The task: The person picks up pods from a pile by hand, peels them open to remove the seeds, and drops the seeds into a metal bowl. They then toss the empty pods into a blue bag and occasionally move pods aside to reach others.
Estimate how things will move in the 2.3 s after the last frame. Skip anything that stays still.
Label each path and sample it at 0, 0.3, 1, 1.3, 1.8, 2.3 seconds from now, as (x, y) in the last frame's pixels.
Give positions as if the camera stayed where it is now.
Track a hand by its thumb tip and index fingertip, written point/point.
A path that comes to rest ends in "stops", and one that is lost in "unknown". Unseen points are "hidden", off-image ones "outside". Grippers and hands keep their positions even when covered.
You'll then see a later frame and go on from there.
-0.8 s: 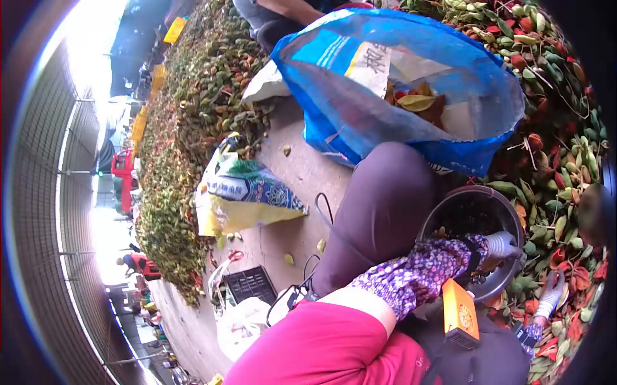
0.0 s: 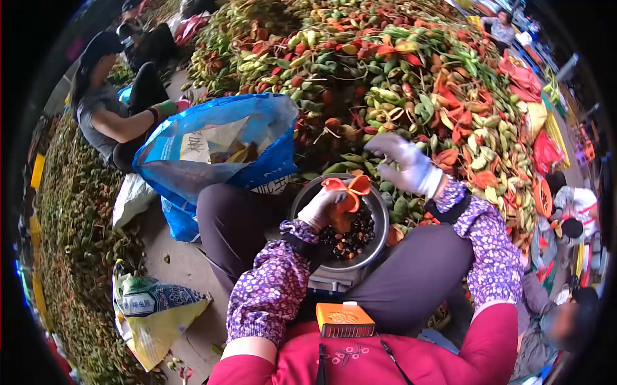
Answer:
opened red-orange pod cluster: (349, 191) (348, 203) hidden hidden hidden hidden
split red pod cluster: (446, 159) (446, 159) (446, 159) (446, 159) (433, 173) (365, 179)
left hand: (347, 188)/(358, 178) (344, 187)/(360, 188) (242, 129)/(231, 120) (405, 132)/(407, 122) (398, 183)/(397, 189) (361, 170)/(373, 171)
right hand: (385, 166)/(374, 145) (380, 206)/(363, 193) (431, 213)/(429, 213) (457, 173)/(460, 172) (432, 173)/(439, 168) (391, 193)/(396, 180)

